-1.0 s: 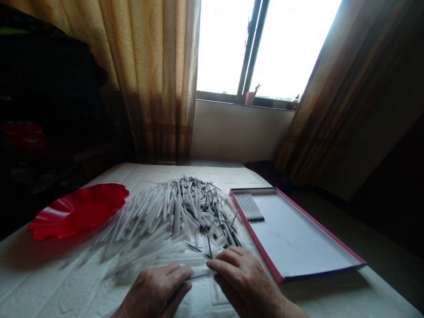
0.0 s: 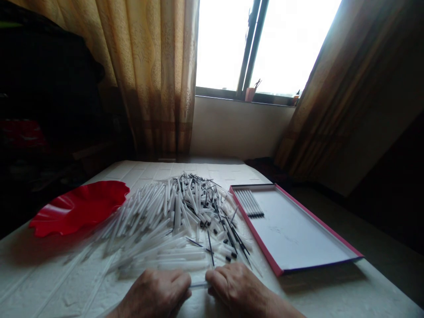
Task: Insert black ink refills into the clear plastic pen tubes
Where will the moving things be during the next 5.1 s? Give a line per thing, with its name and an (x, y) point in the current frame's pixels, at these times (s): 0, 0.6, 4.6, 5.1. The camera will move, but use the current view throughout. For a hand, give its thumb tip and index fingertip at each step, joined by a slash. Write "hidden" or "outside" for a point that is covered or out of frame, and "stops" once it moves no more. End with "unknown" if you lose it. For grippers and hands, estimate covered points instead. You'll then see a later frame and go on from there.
clear plastic pen with black refill: (197, 284) (210, 256) (260, 203) (261, 203)
left hand: (188, 288)/(182, 300) (185, 266)/(192, 253) unknown
right hand: (211, 282)/(211, 288) (227, 247)/(221, 245) (254, 201)/(256, 198) (254, 200)/(255, 197)

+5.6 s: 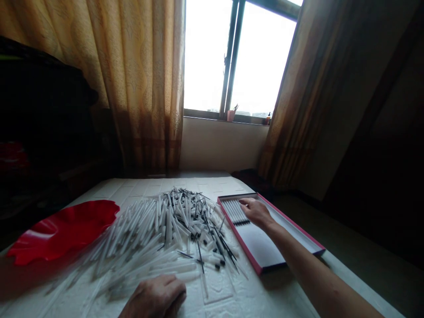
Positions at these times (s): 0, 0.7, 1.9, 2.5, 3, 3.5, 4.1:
clear plastic pen tube: hidden hidden (166, 256) (178, 261) (189, 267) (185, 282) (174, 266)
black ink refill: (201, 256) (201, 254) (210, 241) (199, 266) hidden hidden hidden
left hand: (178, 290)/(176, 308) (163, 279)/(165, 281) (171, 253)/(166, 256) unknown
right hand: (237, 205)/(237, 203) (205, 245)/(201, 253) (210, 245)/(203, 244) (208, 271)/(197, 279) (197, 267)/(193, 266) (199, 258)/(198, 257) (217, 241)/(212, 245)

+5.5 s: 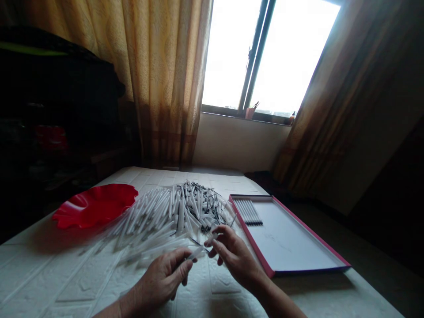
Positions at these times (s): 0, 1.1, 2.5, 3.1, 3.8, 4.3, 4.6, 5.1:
clear plastic pen tube: (192, 256) (191, 257) (187, 257) (193, 268) stops
black pen tip: hidden hidden (226, 259) (212, 261) (210, 262) stops
left hand: (197, 259)/(196, 268) (195, 261)/(197, 270) (191, 259)/(191, 270) (196, 271)/(198, 276) (195, 274)/(196, 283) (194, 270)/(193, 285) stops
right hand: (208, 239)/(211, 236) (207, 242)/(208, 243) (233, 263)/(226, 267) (213, 265)/(210, 268) (211, 262)/(208, 266) stops

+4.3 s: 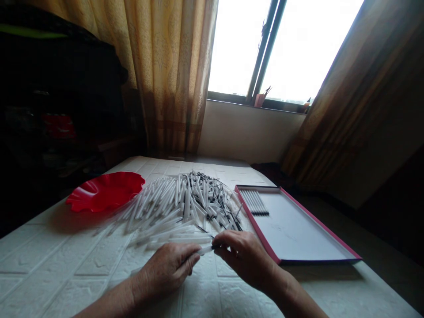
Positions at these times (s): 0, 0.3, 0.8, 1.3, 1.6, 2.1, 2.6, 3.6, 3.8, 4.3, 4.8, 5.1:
left hand: (200, 254)/(199, 267) (199, 255)/(199, 267) (199, 254)/(197, 268) (200, 255)/(198, 269) (201, 259)/(198, 272) (201, 253)/(199, 266) (201, 259)/(200, 271) (200, 255)/(199, 267) (198, 253)/(196, 267) (200, 255)/(199, 266) (201, 260)/(203, 264) (201, 260)/(206, 253)
right hand: (217, 248)/(213, 251) (217, 248)/(214, 251) (217, 248)/(214, 251) (216, 249)/(214, 255) (214, 246)/(220, 263) (215, 246)/(209, 245) (213, 244)/(221, 265) (214, 244)/(213, 251) (217, 245)/(214, 247) (214, 244)/(216, 257) (214, 246)/(221, 266) (214, 243)/(223, 264)

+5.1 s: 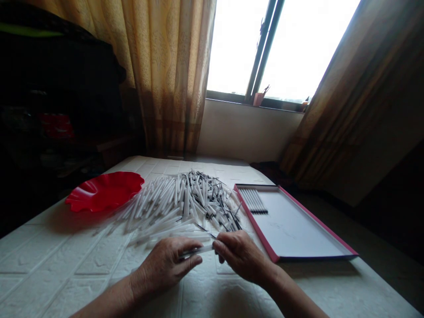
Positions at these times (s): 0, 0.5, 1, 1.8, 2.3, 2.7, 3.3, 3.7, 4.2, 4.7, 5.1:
clear plastic pen tube: (199, 250) (198, 239) (192, 233) (191, 248) (191, 250) (191, 250) (194, 251) (194, 247) (196, 246) (197, 251) (198, 257)
translucent pen cap: hidden hidden hidden hidden hidden (217, 218) (214, 249) (212, 243) (209, 244) (208, 250) (206, 257)
left hand: (201, 258)/(205, 251) (195, 243)/(195, 241) (186, 221)/(191, 225) (200, 253)/(192, 265) (197, 254)/(194, 262) (196, 255)/(194, 264) (199, 253)/(204, 252) (195, 250)/(203, 249) (195, 249)/(202, 249) (192, 254)/(194, 258) (189, 259)/(189, 265)
right hand: (214, 241)/(223, 262) (217, 233)/(223, 251) (206, 259)/(209, 267) (225, 224)/(218, 223) (219, 221)/(217, 221) (217, 219)/(218, 219) (220, 254)/(213, 252) (212, 249)/(206, 251) (211, 250)/(201, 249) (209, 255)/(207, 262) (206, 262)/(215, 274)

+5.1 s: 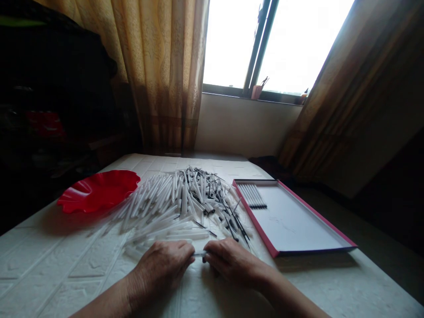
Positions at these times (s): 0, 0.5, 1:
clear plastic pen tube: (197, 254) (198, 254) (212, 226)
translucent pen cap: (205, 254) (204, 254) (230, 219)
left hand: (187, 257)/(187, 263) (187, 256)/(188, 265) (191, 240)/(193, 235)
right hand: (204, 260)/(214, 271) (204, 259)/(210, 272) (226, 219)/(224, 219)

